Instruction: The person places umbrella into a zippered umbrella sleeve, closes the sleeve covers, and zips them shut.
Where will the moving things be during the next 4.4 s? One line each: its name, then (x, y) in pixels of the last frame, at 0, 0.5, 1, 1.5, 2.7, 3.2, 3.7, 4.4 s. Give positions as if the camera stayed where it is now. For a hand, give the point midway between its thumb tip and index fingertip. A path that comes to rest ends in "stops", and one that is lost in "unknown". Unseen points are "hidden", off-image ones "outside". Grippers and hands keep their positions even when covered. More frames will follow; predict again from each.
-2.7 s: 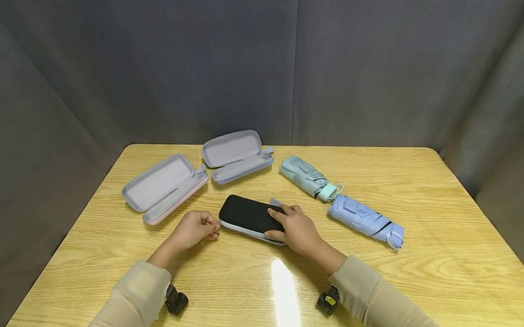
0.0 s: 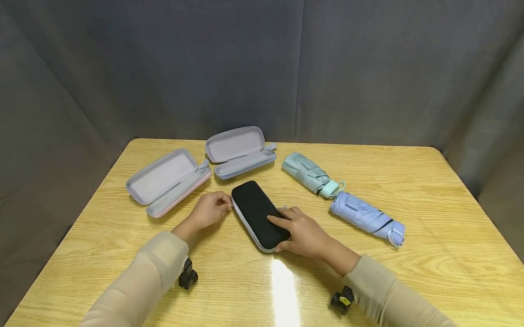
left hand: (235, 203) (238, 201) (239, 207) (242, 216) (242, 205) (237, 214) (225, 227) (226, 212)
right hand: (272, 229) (268, 231) (265, 231) (264, 231) (256, 229) (256, 228) (253, 226) (251, 213)

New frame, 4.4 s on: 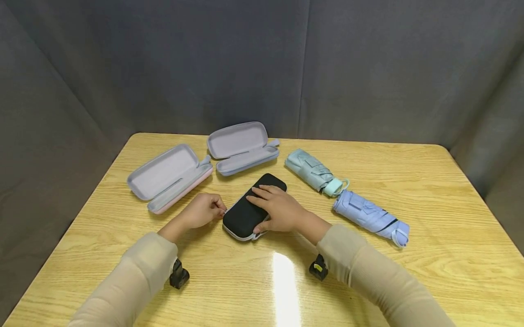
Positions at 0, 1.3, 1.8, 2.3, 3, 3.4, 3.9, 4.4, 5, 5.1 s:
black zippered umbrella case: (255, 207) (264, 215) (266, 216) (266, 218) (261, 217) (258, 220) (251, 225) stops
left hand: (227, 209) (233, 209) (230, 211) (229, 219) (231, 234) (230, 238) (222, 240) (221, 235) (236, 193) (237, 185)
right hand: (253, 211) (270, 208) (278, 207) (280, 211) (274, 212) unknown

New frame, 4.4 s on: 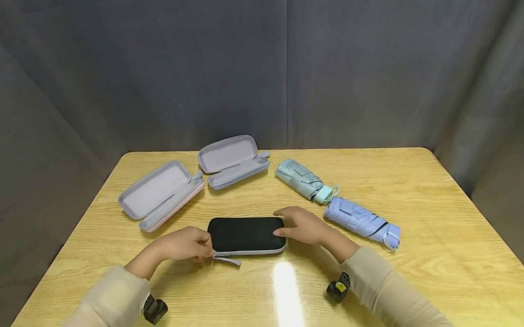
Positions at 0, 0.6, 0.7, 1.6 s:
left hand: (214, 248) (228, 205) (229, 197) (216, 165)
right hand: (274, 218) (304, 187) (307, 186) (311, 185)

